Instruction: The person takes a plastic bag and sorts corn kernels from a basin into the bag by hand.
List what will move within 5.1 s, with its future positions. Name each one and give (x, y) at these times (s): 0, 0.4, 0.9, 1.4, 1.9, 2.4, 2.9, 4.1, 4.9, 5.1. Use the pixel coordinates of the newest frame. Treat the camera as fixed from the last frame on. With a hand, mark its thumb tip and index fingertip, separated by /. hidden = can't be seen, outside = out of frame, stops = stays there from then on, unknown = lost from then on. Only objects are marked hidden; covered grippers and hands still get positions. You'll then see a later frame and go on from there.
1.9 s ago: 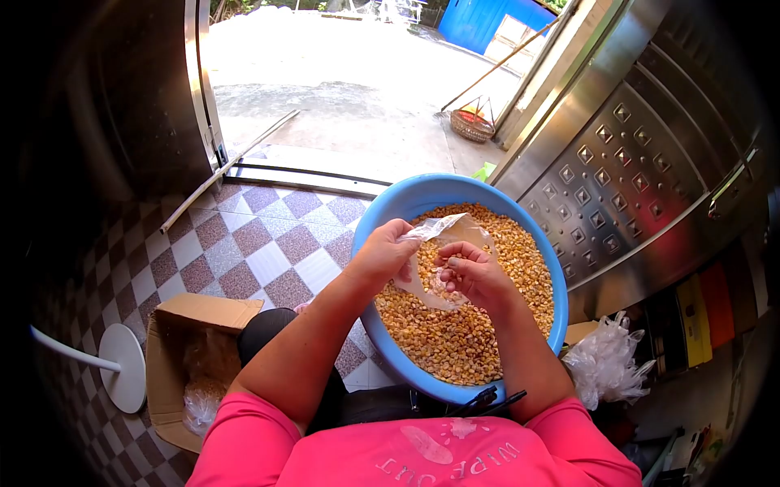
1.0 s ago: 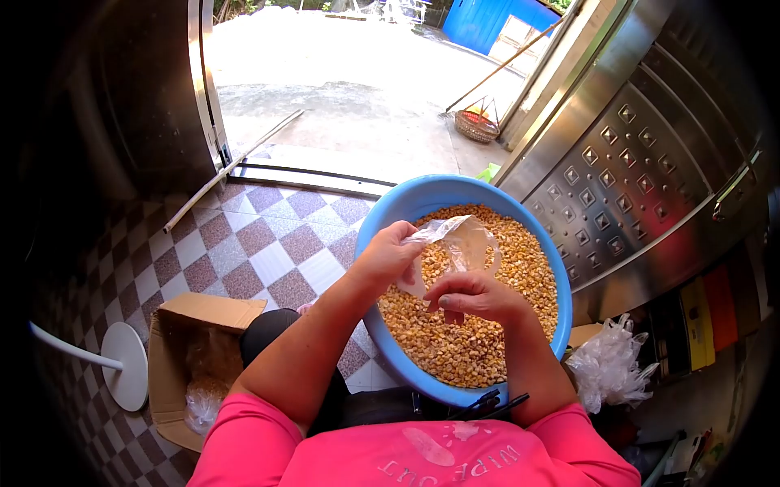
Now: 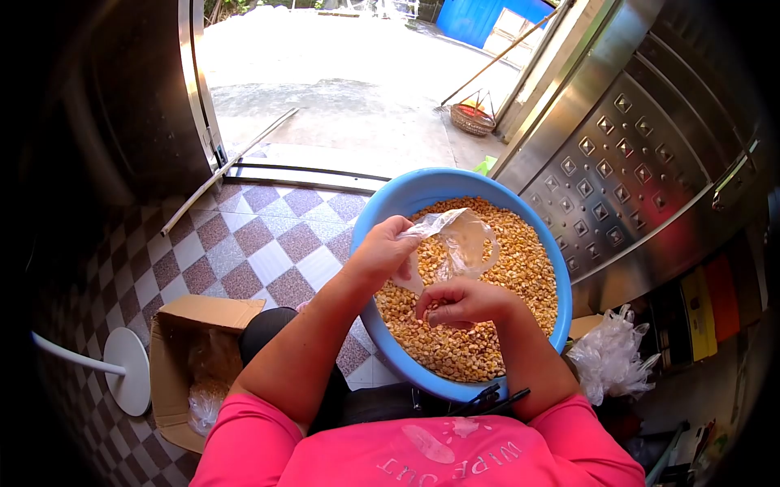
right hand: (430, 320)/(421, 316) (456, 250)/(442, 236) (457, 246)/(450, 218) (438, 305)/(422, 301) (423, 345)/(412, 341) (440, 295)/(429, 292) (461, 246)/(448, 229) (418, 331)/(396, 314) (424, 318)/(419, 320) (439, 284)/(432, 286)

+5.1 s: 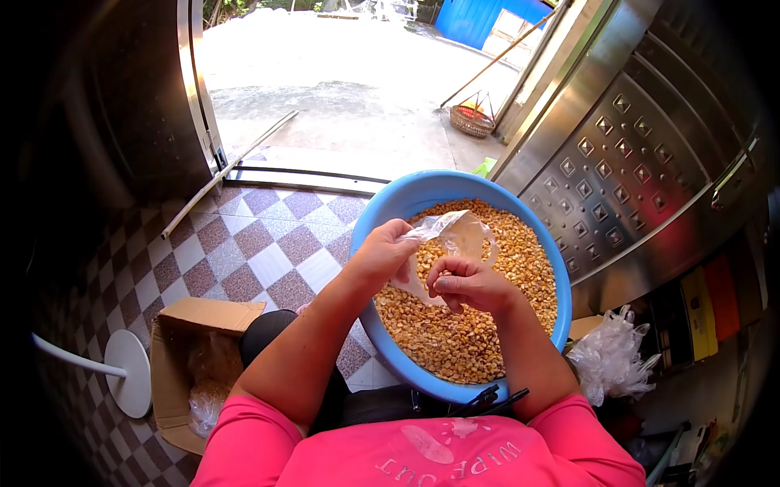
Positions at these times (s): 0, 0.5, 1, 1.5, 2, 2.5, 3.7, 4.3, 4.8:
right hand: (438, 286)/(430, 288) (458, 249)/(447, 230) (453, 253)/(447, 228) (418, 327)/(400, 317) (419, 340)/(403, 332) (420, 347)/(410, 344) (443, 274)/(426, 264) (418, 347)/(407, 335) (420, 353)/(417, 347)

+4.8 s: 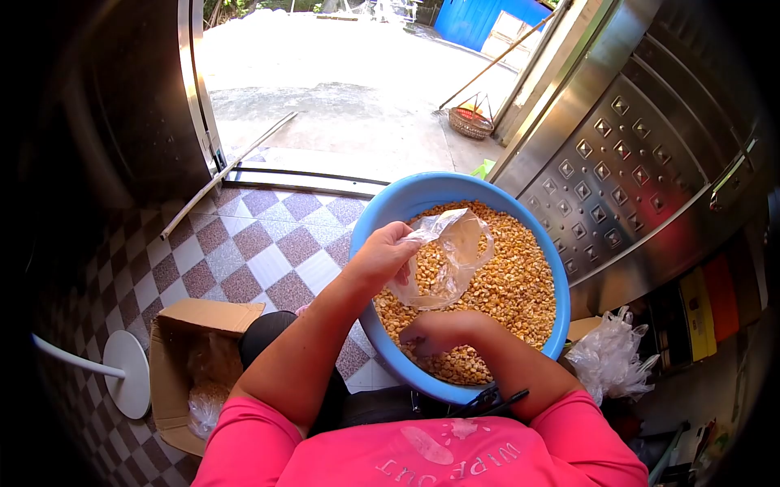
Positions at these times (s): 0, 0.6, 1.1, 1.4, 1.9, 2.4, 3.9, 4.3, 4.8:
right hand: (420, 354)/(416, 348) (450, 259)/(438, 249) (456, 251)/(450, 227) (445, 267)/(434, 247) (417, 341)/(398, 329) (419, 353)/(411, 347) (443, 258)/(438, 255) (449, 252)/(442, 236) (425, 321)/(411, 321)

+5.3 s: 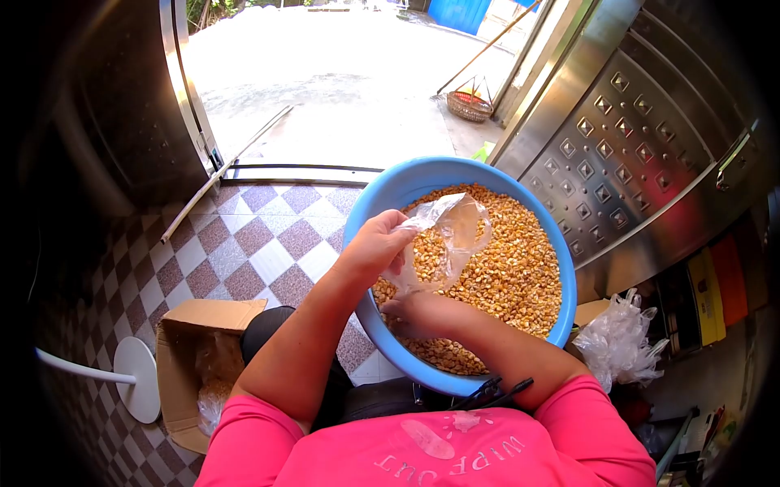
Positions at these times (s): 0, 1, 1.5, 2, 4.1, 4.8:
right hand: (404, 326)/(386, 313) (450, 247)/(435, 235) (453, 241)/(441, 219) (438, 269)/(422, 259) (457, 236)/(444, 220) (453, 237)/(446, 216)

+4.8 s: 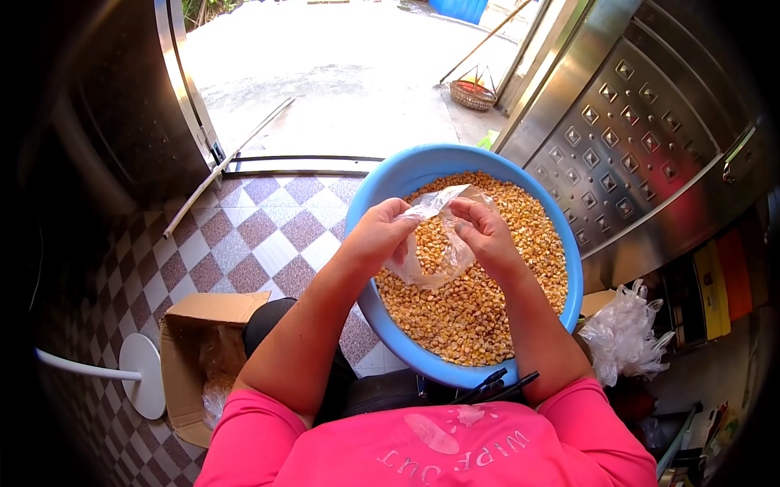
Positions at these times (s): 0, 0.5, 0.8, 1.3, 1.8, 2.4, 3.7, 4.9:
clear plastic bag: (434, 237) (441, 229) (443, 232) (446, 233) (452, 230) (437, 234) (443, 232) (442, 228)
right hand: (456, 225)/(450, 204) (421, 306)/(399, 296) (411, 308)/(386, 284) (417, 320)/(406, 319) (427, 316)/(415, 316) (446, 233)/(440, 209) (427, 328)/(417, 331) (423, 315)/(405, 306)

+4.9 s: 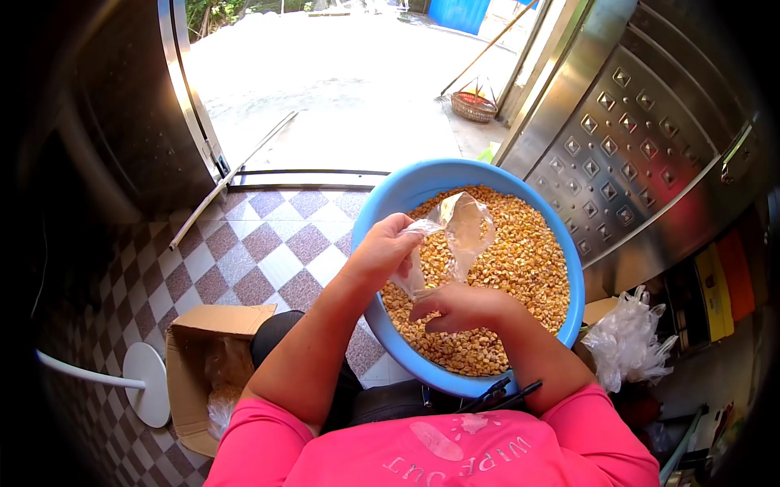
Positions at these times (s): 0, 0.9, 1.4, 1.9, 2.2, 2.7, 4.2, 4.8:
right hand: (427, 327)/(409, 318) (435, 328)/(423, 330) (459, 238)/(448, 217) (449, 249)/(441, 235) (442, 280)/(433, 278) (427, 347)/(417, 337) (454, 241)/(446, 221) (427, 335)/(410, 326)

